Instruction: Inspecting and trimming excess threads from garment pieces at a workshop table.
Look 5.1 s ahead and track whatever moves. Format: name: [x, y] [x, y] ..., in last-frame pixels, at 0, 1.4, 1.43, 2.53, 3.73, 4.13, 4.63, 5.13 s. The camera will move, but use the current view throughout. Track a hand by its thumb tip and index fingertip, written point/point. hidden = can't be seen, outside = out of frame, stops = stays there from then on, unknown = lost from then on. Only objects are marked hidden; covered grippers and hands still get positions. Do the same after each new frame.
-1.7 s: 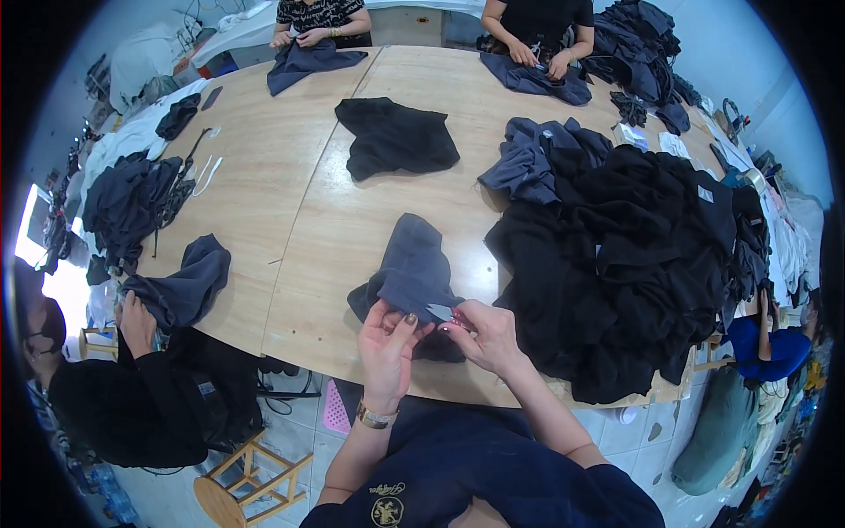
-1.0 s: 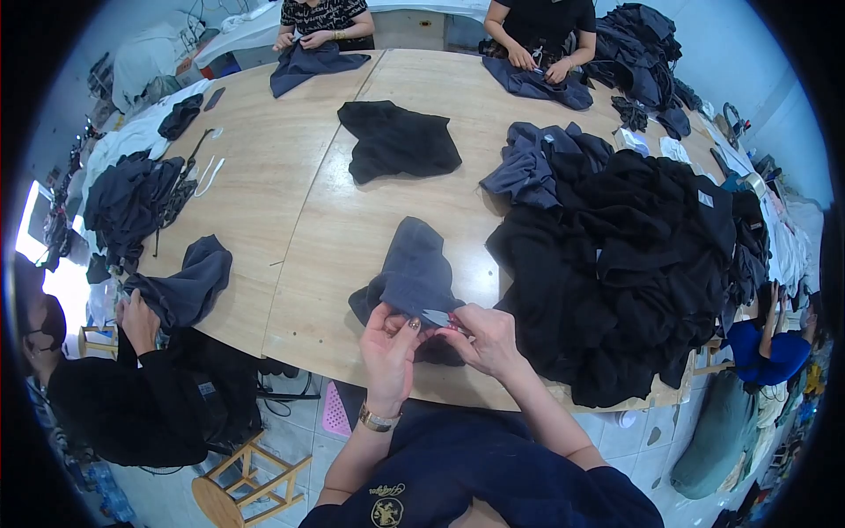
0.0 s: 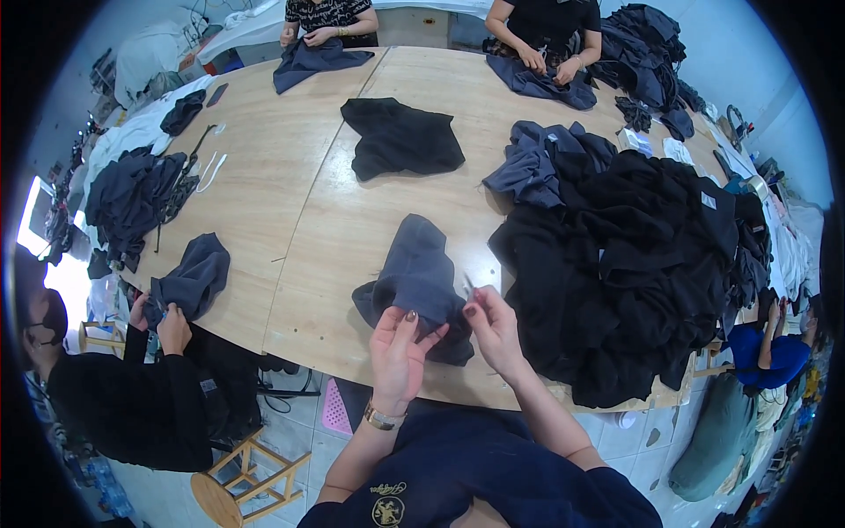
red-handled thread snips: [471, 292] [451, 325] [447, 327] [458, 317] [500, 296] [492, 285] [504, 276] [512, 271]
left hand: [410, 315]/[414, 304] [421, 319]/[419, 309] [422, 321]/[419, 311] [402, 310]/[411, 298] [419, 312]/[417, 305] [443, 331]/[434, 320] [443, 333]/[435, 326] [435, 330]/[427, 323]
right hand: [462, 305]/[466, 306] [461, 320]/[457, 303] [460, 321]/[455, 305] [448, 324]/[466, 321] [479, 308]/[480, 304] [476, 290]/[473, 289] [487, 284]/[482, 284] [492, 274]/[487, 276]

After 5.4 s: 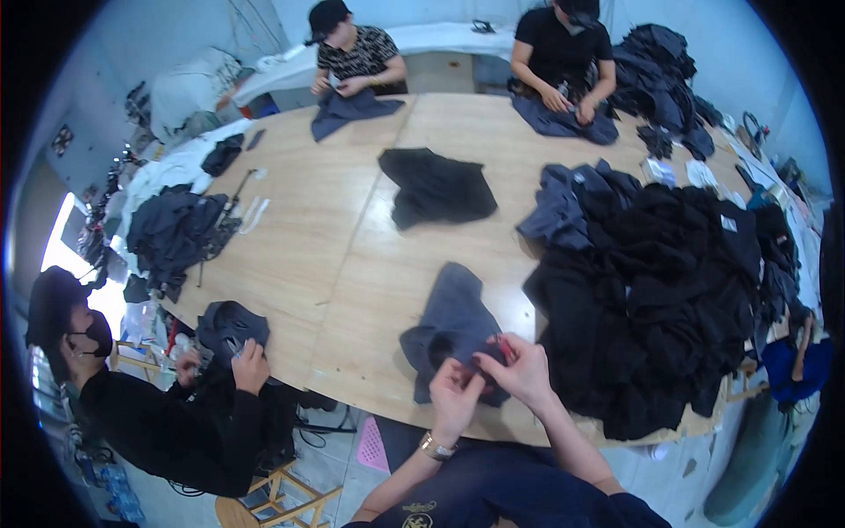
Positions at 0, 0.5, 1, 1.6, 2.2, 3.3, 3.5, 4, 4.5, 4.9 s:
grey-blue fabric shorts: [453, 331] [450, 335] [455, 335] [449, 337] [442, 336] [453, 336] [460, 330] [460, 357] [452, 358] [456, 364]
red-handled thread snips: [504, 348] [513, 345] [515, 348] [515, 350] [503, 351] [522, 344] [534, 325] [509, 358] [515, 369] [510, 386]
left hand: [481, 370]/[474, 364] [483, 370]/[480, 363] [491, 367]/[487, 365] [481, 379]/[475, 373] [472, 375]/[466, 367] [476, 364]/[472, 364] [463, 341]/[468, 341] [442, 377]/[453, 368] [452, 383]/[464, 370] [451, 386]/[464, 373]
right hand: [485, 353]/[497, 346] [500, 350]/[505, 347] [509, 350]/[511, 358] [512, 347]/[514, 354] [502, 352]/[505, 354] [516, 343]/[517, 344] [522, 333]/[517, 327] [502, 365]/[497, 362] [505, 381]/[503, 378] [502, 397]/[507, 394]

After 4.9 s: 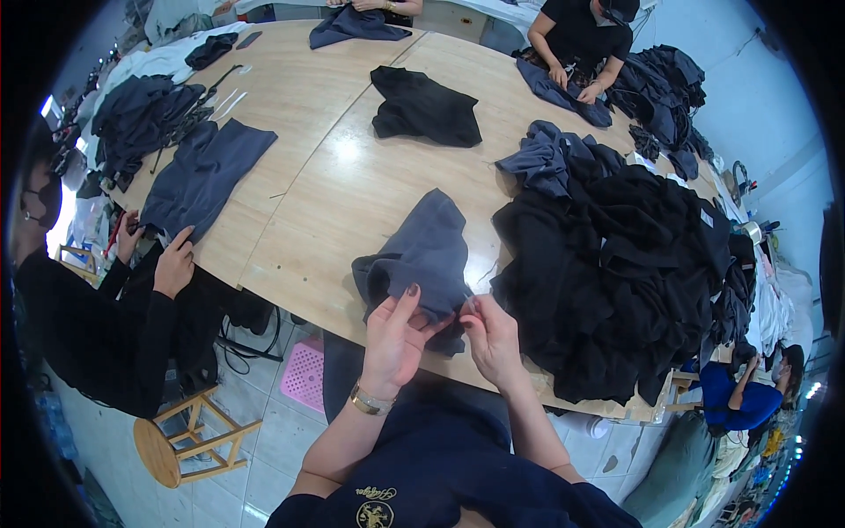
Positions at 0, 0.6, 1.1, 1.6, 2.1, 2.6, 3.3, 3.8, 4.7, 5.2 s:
grey-blue fabric shorts: [419, 267] [421, 261] [421, 259] [421, 256] [424, 253] [424, 256] [423, 269] [435, 285] [424, 304] [421, 299]
red-handled thread snips: [473, 305] [482, 294] [476, 298] [460, 303] [472, 299] [495, 283] [495, 295] [545, 282] [536, 282] [490, 284]
left hand: [410, 290]/[426, 279] [432, 300]/[436, 282] [431, 295]/[431, 276] [433, 297]/[433, 278] [435, 298]/[433, 278] [433, 301]/[432, 280] [390, 305]/[377, 283] [371, 300]/[387, 289] [348, 299]/[363, 317] [397, 319]/[404, 323]
right hand: [463, 315]/[467, 315] [458, 297]/[447, 285] [470, 305]/[474, 304] [452, 316]/[468, 312] [465, 308]/[478, 308] [480, 292]/[488, 296] [470, 305]/[490, 307] [508, 294]/[529, 297] [507, 283]/[520, 290] [475, 299]/[492, 285]

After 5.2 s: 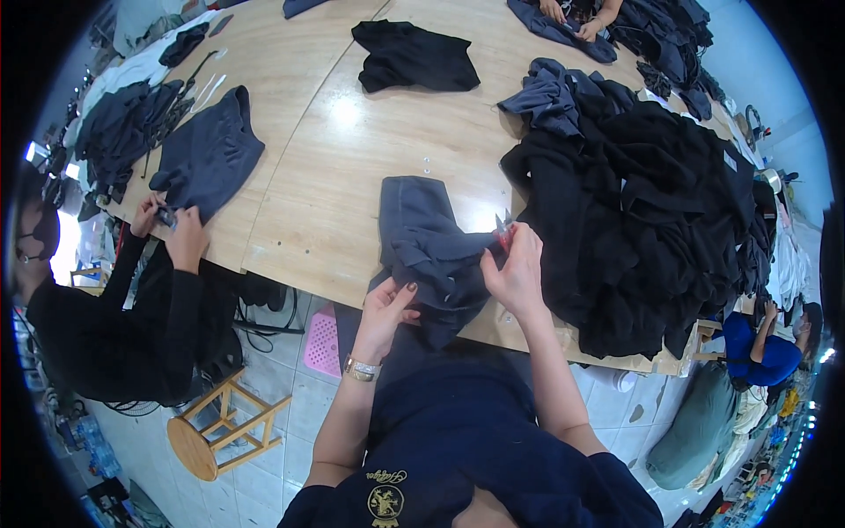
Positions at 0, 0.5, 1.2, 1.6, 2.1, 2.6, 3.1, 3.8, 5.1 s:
grey-blue fabric shorts: [432, 257] [422, 238] [415, 234] [430, 224] [404, 248] [414, 259] [421, 253] [411, 263] [409, 263]
red-handled thread snips: [504, 235] [552, 212] [497, 238] [588, 230] [511, 232] [549, 236] [543, 238] [540, 239] [537, 233]
left hand: [408, 281]/[416, 284] [343, 247]/[361, 229] [426, 246]/[458, 250] [421, 210]/[446, 221] [431, 233]/[459, 248] [440, 232]/[473, 226] [421, 219]/[443, 212] [438, 241]/[459, 235] [445, 236]/[461, 233]
right hand: [490, 253]/[506, 236] [520, 222]/[538, 221] [461, 253]/[486, 241] [539, 230]/[560, 240] [471, 238]/[496, 238] [507, 252]/[534, 250] [493, 259]/[519, 251] [487, 249]/[516, 250] [488, 261]/[518, 251]

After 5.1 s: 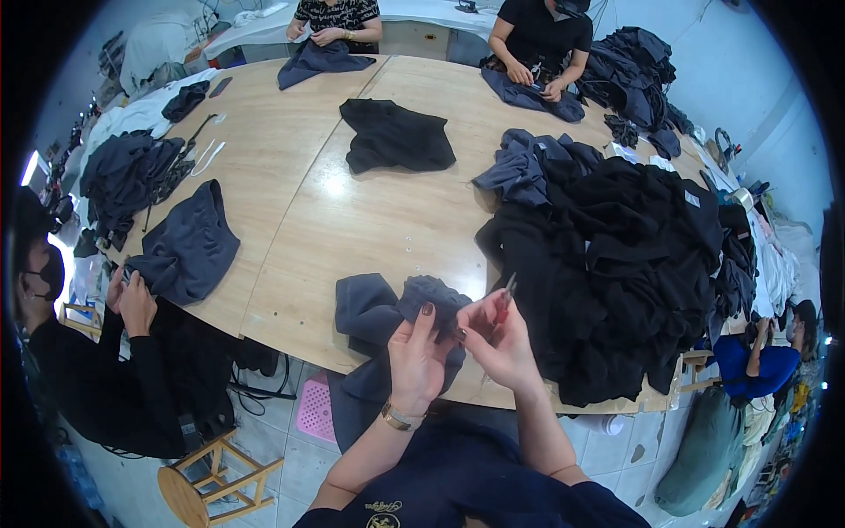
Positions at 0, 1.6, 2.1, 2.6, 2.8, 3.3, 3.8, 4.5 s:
red-handled thread snips: [503, 302] [460, 359] [468, 315] [466, 318] [470, 314] [482, 306] [487, 322] [470, 350]
left hand: [423, 311]/[437, 307] [411, 321]/[434, 314] [426, 321]/[448, 322] [425, 325]/[445, 326] [424, 324]/[444, 324] [451, 340]/[456, 320] [438, 322]/[451, 321] [448, 327]/[449, 320]
right hand: [462, 331]/[487, 320] [446, 342]/[454, 337] [461, 325]/[476, 320] [459, 328]/[477, 321] [459, 326]/[475, 319] [455, 313]/[460, 321] [459, 333]/[465, 336] [457, 354]/[465, 343]

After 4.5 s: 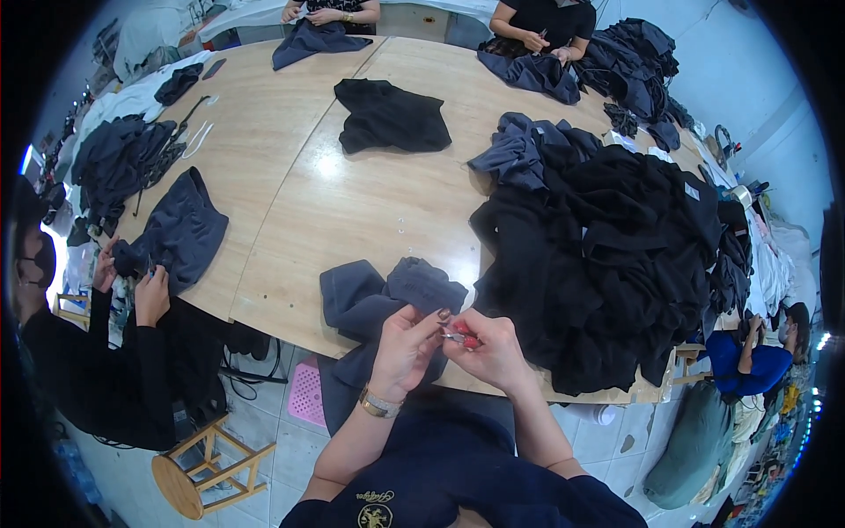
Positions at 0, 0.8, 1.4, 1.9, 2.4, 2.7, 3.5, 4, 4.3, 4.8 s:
red-handled thread snips: [462, 338] [453, 311] [479, 298] [474, 301] [456, 297] [473, 299] [539, 335] [436, 291] [428, 309] [455, 307]
left hand: [440, 313]/[441, 306] [442, 318]/[442, 306] [434, 310]/[436, 307] [396, 291]/[416, 288] [396, 291]/[406, 283] [396, 294]/[397, 283] [387, 291]/[391, 284] [373, 295]/[358, 276] [365, 302]/[363, 294] [350, 309]/[384, 291]
right hand: [449, 341]/[457, 330] [455, 326]/[468, 315] [465, 310]/[475, 308] [445, 322]/[464, 308] [433, 314]/[450, 301] [440, 312]/[455, 302] [527, 399]/[529, 362] [428, 314]/[444, 284] [425, 321]/[434, 304] [449, 295]/[455, 299]

